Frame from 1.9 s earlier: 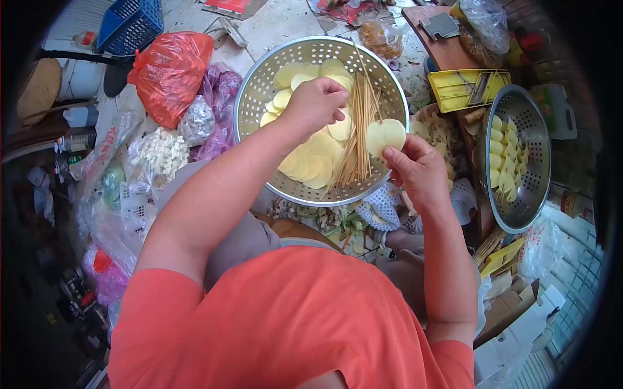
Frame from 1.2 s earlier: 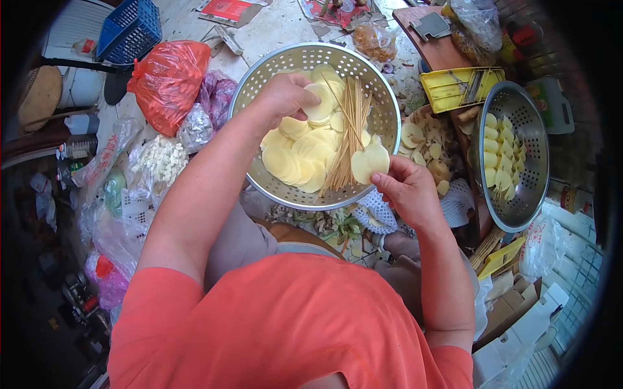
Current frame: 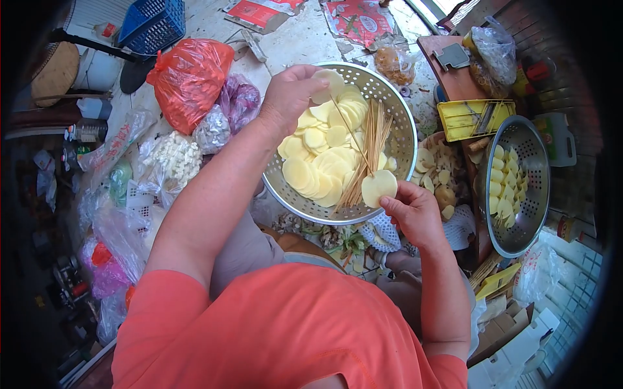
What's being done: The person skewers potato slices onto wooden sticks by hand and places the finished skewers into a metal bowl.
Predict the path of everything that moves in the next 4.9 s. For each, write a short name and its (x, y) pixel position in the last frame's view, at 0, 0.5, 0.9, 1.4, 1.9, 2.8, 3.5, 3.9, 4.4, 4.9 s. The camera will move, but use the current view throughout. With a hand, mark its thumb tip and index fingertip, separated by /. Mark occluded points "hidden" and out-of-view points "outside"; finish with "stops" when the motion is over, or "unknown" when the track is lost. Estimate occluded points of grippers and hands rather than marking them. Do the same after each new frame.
wooden skewer with potato slices: (359, 152) (361, 154) (366, 144) (356, 148) (367, 141) (352, 153) (359, 150) (362, 149) (358, 149) (370, 143)
potato slice: (327, 86) (335, 99) (368, 145) (360, 153) (372, 146) (358, 159) (364, 156) (367, 155) (363, 154) (371, 145)
potato slice: hidden hidden hidden hidden (305, 121) (310, 90) (309, 82) (323, 80) (328, 92) (362, 119)
left hand: (324, 80)/(326, 75) (328, 84)/(328, 84) (351, 123)/(349, 126) (290, 166)/(293, 157) (306, 122)/(305, 111) (305, 76)/(310, 76) (307, 71)/(310, 63) (321, 76)/(319, 71) (319, 77)/(322, 77) (347, 101)/(344, 103)
right hand: (381, 200)/(379, 191) (380, 198)/(378, 190) (381, 187)/(380, 182) (375, 193)/(374, 187) (388, 188)/(385, 181) (378, 202)/(375, 196) unknown

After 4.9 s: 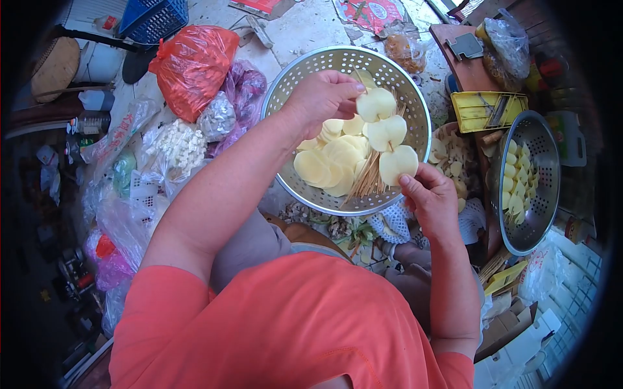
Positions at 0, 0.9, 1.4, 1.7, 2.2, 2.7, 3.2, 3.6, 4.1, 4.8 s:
wooden skewer with potato slices: (385, 131) (378, 143) (368, 134) (372, 138) (373, 134) (379, 132) (401, 124) (407, 132) (388, 127) (383, 123)
potato slice: (386, 133) (380, 143) (373, 142) (376, 144) (377, 142) (383, 141) (403, 134) (409, 141) (393, 142) (390, 145)
potato slice: (376, 105) (369, 117) (360, 113) (363, 116) (365, 113) (371, 115) (395, 107) (401, 114) (382, 114) (381, 118)
potato slice: hidden (325, 108) (325, 62) (332, 64) (345, 79) (360, 93) (384, 84) (391, 90) (369, 89) (368, 95)
potato slice: hidden hidden hidden hidden hidden hidden hidden (361, 111) (348, 57) (358, 71)
left hand: (360, 86)/(357, 88) (326, 106)/(323, 102) (322, 56)/(320, 50) (326, 57)/(328, 55) (337, 64)/(336, 64) (352, 79)/(352, 81) (353, 122)/(350, 111) (358, 103)/(358, 99) (348, 50)/(346, 44) (355, 58)/(355, 56)
right hand: (401, 178)/(398, 171) (398, 186)/(395, 179) (392, 185)/(389, 177) (395, 187)/(392, 179) (393, 185)/(390, 176) (399, 183)/(396, 177) (416, 179)/(413, 171) (422, 186)/(419, 178) (410, 188)/(407, 180) (403, 191)/(403, 183)

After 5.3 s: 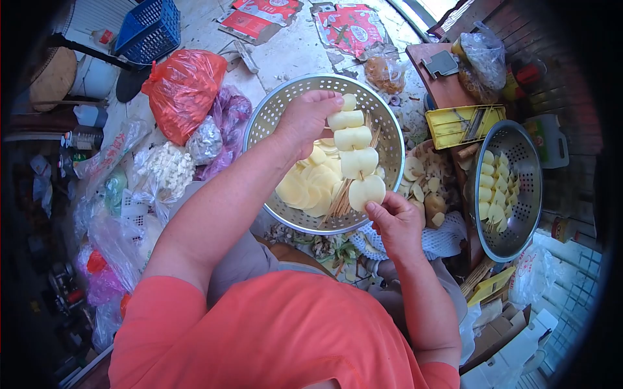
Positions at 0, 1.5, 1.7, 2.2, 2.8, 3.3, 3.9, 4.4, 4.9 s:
wooden skewer with potato slices: (354, 144) (367, 142) (364, 141) (355, 149) (351, 149) (503, 166) (499, 186) stops
potato slice: (359, 162) (370, 159) (366, 160) (360, 167) (363, 169) (507, 178) hidden hidden hidden
potato slice: (352, 138) (367, 137) (362, 138) (355, 147) (358, 148) (510, 163) hidden hidden hidden
potato slice: (346, 120) (364, 116) (358, 116) (350, 126) (354, 127) (513, 150) hidden hidden hidden
potato slice: (345, 102) (360, 97) (354, 97) (344, 104) (351, 108) (515, 137) hidden hidden hidden
left hand: (341, 101)/(341, 99) (369, 151)/(366, 128) (357, 127)/(355, 120) (346, 113)/(348, 109) (340, 96)/(344, 99) (347, 108)/(343, 106) unknown
right hand: (368, 204)/(367, 199) (371, 195)/(370, 191) (369, 196)/(368, 192) (366, 202)/(364, 198) (370, 206)/(368, 200) (499, 203)/(497, 202) (494, 213)/(503, 206) (369, 192)/(374, 184) (361, 180)/(375, 183)

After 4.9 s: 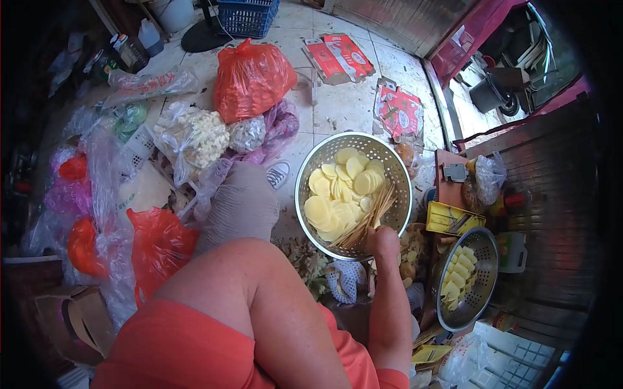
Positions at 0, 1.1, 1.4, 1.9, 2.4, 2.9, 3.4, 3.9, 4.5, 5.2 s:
wooden skewer with potato slices: hidden (376, 217) (365, 212) (371, 207) (373, 210) (384, 201) (384, 206) (379, 206) (371, 202) (373, 208)
potato slice: hidden (345, 192) (363, 159) (377, 159) (378, 168) (381, 231) (382, 230) (379, 233) (373, 235) (373, 234)
potato slice: hidden hidden hidden hidden hidden hidden hidden (339, 199) (371, 147) (376, 172)
left hand: (383, 373)/(421, 374) (341, 188)/(344, 186) (362, 160)/(364, 154) (374, 158)/(377, 155) (381, 158)/(379, 152) (386, 221)/(382, 216) (326, 205)/(331, 202) (338, 192)/(341, 190) (369, 144)/(368, 137) (378, 164)/(376, 163)
right hand: (371, 228)/(378, 234) (373, 253)/(371, 256) (367, 255)/(365, 254) (372, 251)/(368, 252) (371, 251)/(371, 249) (378, 238)/(378, 237) (382, 238)/(379, 240) (377, 242)/(376, 242) stops

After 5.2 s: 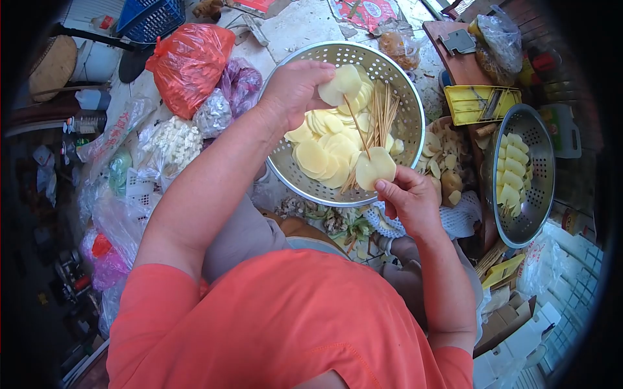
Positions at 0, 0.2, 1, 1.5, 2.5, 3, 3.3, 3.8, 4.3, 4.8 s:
wooden skewer with potato slices: (359, 133) (371, 127) (362, 134) (356, 133) (365, 131) (368, 132) (368, 134) (356, 133) stops
potato slice: (340, 85) (372, 131) (365, 139) (360, 141) (366, 134) (369, 134) (368, 137) (361, 141) stops
potato slice: hidden hidden (327, 115) (317, 58) (354, 107) (358, 108) (356, 111) (347, 115) stops
potato slice: hidden hidden hidden hidden hidden hidden (318, 140) (315, 63) (334, 82) (338, 86)
left hand: (334, 74)/(335, 73) (364, 111)/(365, 113) (320, 119)/(318, 110) (319, 60)/(312, 51) (349, 91)/(349, 93) (307, 146)/(311, 142) (311, 136)/(316, 130) (315, 68)/(313, 57) (323, 71)/(325, 67) (330, 69)/(335, 69)

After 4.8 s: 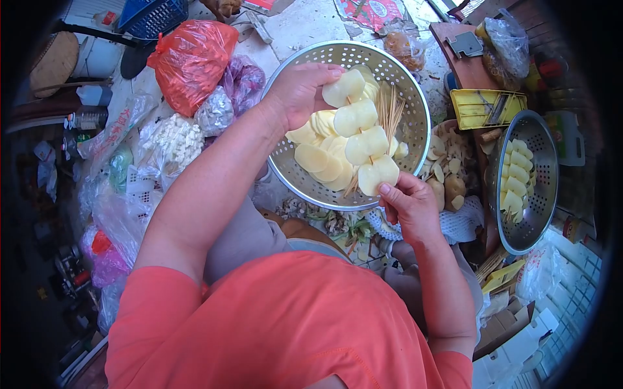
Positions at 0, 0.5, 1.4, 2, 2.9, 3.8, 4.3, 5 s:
wooden skewer with potato slices: (363, 135) (367, 132) (381, 137) (373, 135) (364, 130) (389, 117) (415, 118) (530, 191)
potato slice: (378, 175) (381, 169) (395, 172) (391, 173) (382, 178) (395, 163) (420, 161) (525, 207)
potato slice: (366, 145) (370, 140) (384, 143) (378, 142) (370, 149) (389, 133) (417, 133) (530, 193)
potato slice: (355, 118) (360, 114) (373, 118) (364, 117) (360, 123) (386, 107) (414, 110) (533, 183)
potato slice: (344, 88) (350, 90) (363, 95) (354, 92) (352, 98) (381, 87) (411, 89) (534, 173)
potato slice: hidden hidden (341, 71) (332, 62) (343, 76) (379, 70) (409, 73) (535, 164)
left hand: (335, 70)/(341, 70) (347, 77)/(350, 76) (335, 74)/(342, 68) (331, 57)/(326, 49) (338, 65)/(339, 63) (387, 103)/(386, 96) (402, 102)/(397, 95) (405, 110)/(394, 98)
right hand: (381, 185)/(378, 185) (384, 181)/(380, 178) (399, 182)/(396, 181) (397, 184)/(393, 180) (385, 189)/(382, 186) (395, 174)/(393, 173) (425, 174)/(420, 172) (526, 206)/(525, 213)

